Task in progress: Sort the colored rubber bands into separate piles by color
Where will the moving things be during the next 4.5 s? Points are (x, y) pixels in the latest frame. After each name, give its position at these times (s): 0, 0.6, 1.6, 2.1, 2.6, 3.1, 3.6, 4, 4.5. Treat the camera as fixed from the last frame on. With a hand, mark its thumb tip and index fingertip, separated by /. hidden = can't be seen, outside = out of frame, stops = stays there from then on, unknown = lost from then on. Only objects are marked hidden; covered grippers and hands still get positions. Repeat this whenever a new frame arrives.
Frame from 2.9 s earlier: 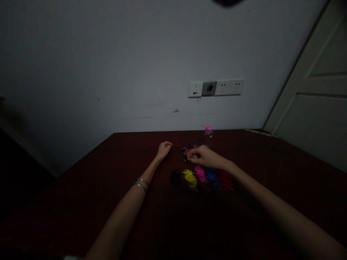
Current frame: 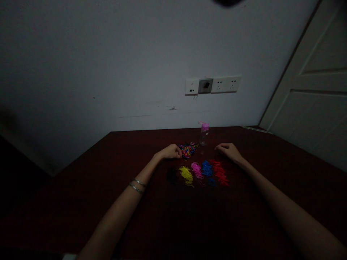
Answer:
yellow rubber band: hidden hidden hidden hidden hidden (189, 153) (191, 154) (192, 151) (191, 170)
left hand: (180, 157)/(181, 159) (182, 160)/(184, 161) (184, 159)/(185, 159) (171, 147)/(170, 147) stops
right hand: (217, 148)/(216, 151) (217, 147)/(216, 151) (217, 147)/(215, 150) (202, 152)/(199, 152) (194, 154)/(191, 154) (190, 154)/(191, 155) (192, 154)/(192, 156) (194, 151)/(194, 152) (193, 167)/(191, 170)

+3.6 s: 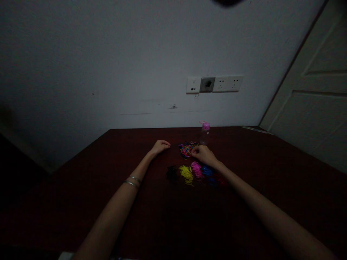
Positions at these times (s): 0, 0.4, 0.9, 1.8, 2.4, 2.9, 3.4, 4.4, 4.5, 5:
yellow rubber band: (190, 153) (192, 150) (191, 170) hidden hidden hidden hidden hidden hidden hidden
black rubber band: hidden hidden hidden hidden (184, 155) (183, 150) (177, 157) hidden hidden hidden
left hand: (170, 147)/(170, 147) (171, 147)/(171, 147) (170, 147)/(170, 147) (178, 150)/(177, 151) (184, 157)/(184, 157) (183, 149)/(184, 149) (177, 156)/(178, 157) (171, 150)/(172, 151) (170, 149)/(171, 149) (168, 142)/(169, 140)
right hand: (192, 154)/(192, 155) (194, 150)/(194, 151) (193, 167)/(191, 169) (210, 148)/(209, 149) (212, 148)/(211, 150) (212, 149)/(211, 150) (211, 149)/(210, 150) (192, 157)/(190, 155) stops

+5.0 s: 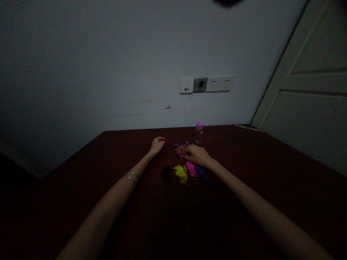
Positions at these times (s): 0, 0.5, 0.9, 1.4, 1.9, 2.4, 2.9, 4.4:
pink rubber band: hidden (185, 152) (188, 150) (191, 156) (194, 172) hidden hidden hidden
left hand: (163, 142)/(165, 140) (163, 143)/(164, 141) (162, 143)/(165, 141) (163, 142)/(165, 141) (163, 143)/(165, 141) (166, 144)/(167, 143) (169, 149)/(169, 149) (171, 153)/(173, 154)
right hand: (185, 156)/(185, 156) (185, 154)/(184, 155) (190, 150)/(189, 150) (195, 155)/(194, 156) (198, 172)/(196, 174) (209, 151)/(208, 152) stops

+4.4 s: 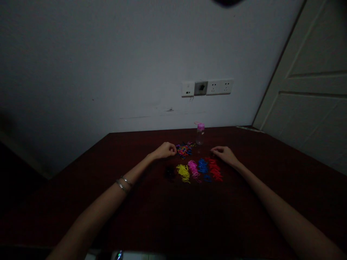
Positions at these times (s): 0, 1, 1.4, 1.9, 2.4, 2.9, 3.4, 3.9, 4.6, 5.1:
yellow rubber band: hidden hidden hidden hidden hidden (183, 151) (184, 147) (184, 146) (178, 158) hidden
left hand: (174, 154)/(176, 155) (167, 153)/(168, 153) (161, 145)/(163, 144) stops
right hand: (213, 151)/(211, 152) (214, 152)/(211, 152) (214, 152)/(211, 152) (199, 155)/(197, 153) (185, 157)/(183, 156) (186, 155)/(184, 155) (185, 147)/(185, 147) (185, 145)/(185, 145) (179, 158)/(178, 158) (183, 147)/(183, 147)

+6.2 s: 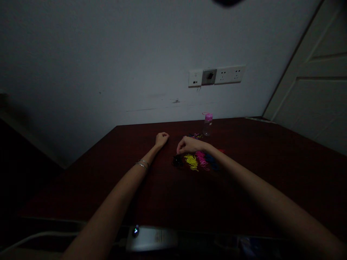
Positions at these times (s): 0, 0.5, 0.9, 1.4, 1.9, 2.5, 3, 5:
black rubber band: hidden hidden hidden hidden hidden (187, 147) (187, 137) hidden
left hand: (168, 136)/(169, 136) (168, 136)/(169, 136) (168, 137)/(169, 136) (169, 137)/(170, 136) (176, 140)/(177, 138) (187, 149)/(187, 149) (186, 136)/(187, 137) (170, 130)/(172, 134)
right hand: (180, 153)/(178, 155) (195, 143)/(190, 141) (207, 141)/(205, 140) (213, 139)/(211, 138) (214, 140)/(213, 139) (214, 141)/(212, 140) (214, 141)/(212, 141) (208, 142)/(204, 141)

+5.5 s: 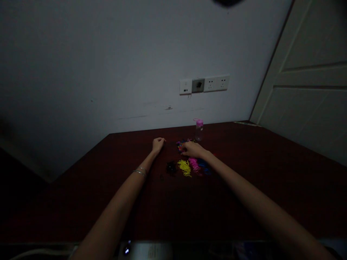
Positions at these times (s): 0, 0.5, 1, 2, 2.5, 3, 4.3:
black rubber band: hidden (181, 149) (181, 149) (188, 141) (173, 166) hidden hidden
left hand: (164, 140)/(165, 142) (164, 140)/(166, 142) (163, 140)/(166, 142) (163, 140)/(166, 142) (163, 140)/(165, 142) (160, 138)/(162, 140) (181, 148)/(180, 148)
right hand: (183, 154)/(183, 153) (182, 151)/(181, 149) (182, 149)/(181, 147) (188, 140)/(188, 140) (175, 164)/(175, 164) (176, 158)/(176, 157) (203, 143)/(204, 148)

